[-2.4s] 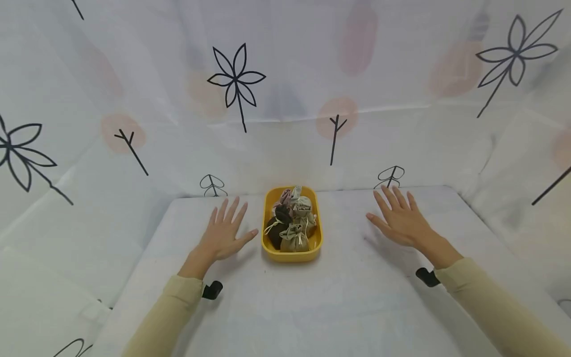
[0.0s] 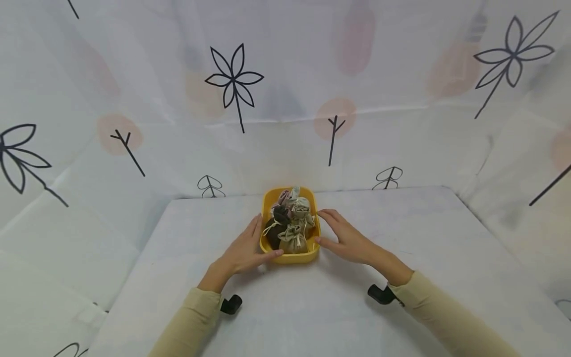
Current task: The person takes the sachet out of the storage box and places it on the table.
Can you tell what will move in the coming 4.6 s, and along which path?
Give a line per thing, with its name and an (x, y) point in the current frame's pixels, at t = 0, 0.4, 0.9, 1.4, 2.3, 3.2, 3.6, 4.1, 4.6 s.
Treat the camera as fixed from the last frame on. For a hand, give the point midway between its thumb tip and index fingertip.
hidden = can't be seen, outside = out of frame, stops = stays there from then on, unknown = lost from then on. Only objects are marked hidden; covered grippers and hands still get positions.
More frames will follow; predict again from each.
tan burlap drawstring sachet: (294, 240) (294, 240) (290, 241) (290, 241) (300, 233) (323, 226) (331, 225) (341, 222) (351, 216)
right hand: (324, 226) (312, 231) (304, 236) (302, 240) (310, 228) (335, 220) (342, 220) (353, 216) (363, 210)

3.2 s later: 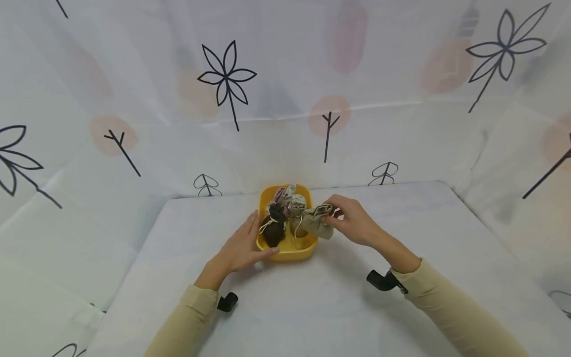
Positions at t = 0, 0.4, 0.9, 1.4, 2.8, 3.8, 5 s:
tan burlap drawstring sachet: (318, 222) (326, 222) (336, 218) (346, 213) (377, 201) stops
right hand: (330, 217) (337, 216) (347, 213) (358, 206) (389, 194) (392, 198) (399, 207)

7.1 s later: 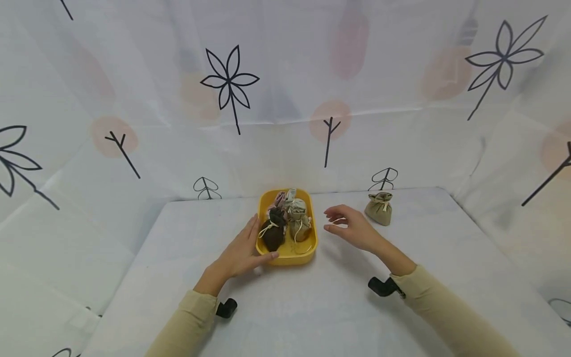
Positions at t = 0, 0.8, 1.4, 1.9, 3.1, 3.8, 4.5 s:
tan burlap drawstring sachet: (300, 225) (300, 225) (298, 224) (298, 225) (305, 213) (331, 210) (345, 207)
right hand: (333, 221) (312, 218) (305, 221) (308, 221) (317, 210) (340, 207) (356, 203)

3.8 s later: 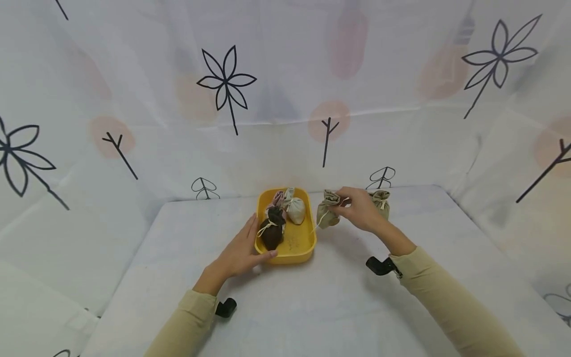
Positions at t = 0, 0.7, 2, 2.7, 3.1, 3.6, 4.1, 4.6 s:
tan burlap drawstring sachet: (329, 209) (344, 206) (343, 203) stops
right hand: (338, 207) (354, 202) (354, 198) (358, 199) (360, 203) (353, 210) (338, 217) (323, 221)

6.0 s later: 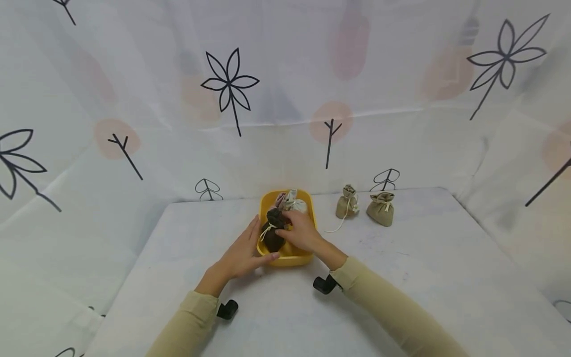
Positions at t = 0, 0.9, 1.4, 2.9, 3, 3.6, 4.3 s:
dark brown drawstring sachet: (274, 231) (278, 229) (284, 226) (326, 218) (328, 218) (339, 223) (342, 224)
right hand: (285, 225) (284, 221) (291, 219) (336, 209) (338, 210) (350, 215) (355, 214)

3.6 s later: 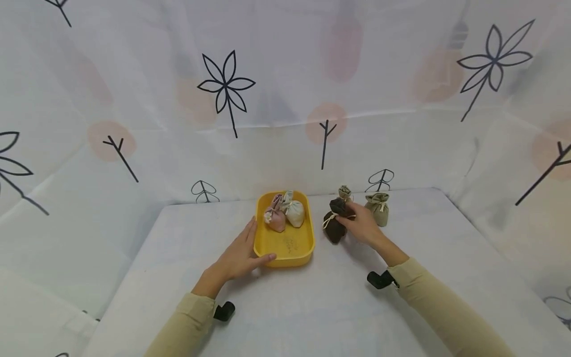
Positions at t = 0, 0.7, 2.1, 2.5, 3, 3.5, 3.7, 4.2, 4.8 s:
right hand: (346, 215) (350, 214) (361, 214) (362, 214) (348, 211) (327, 209) (319, 205) (306, 201) (299, 201)

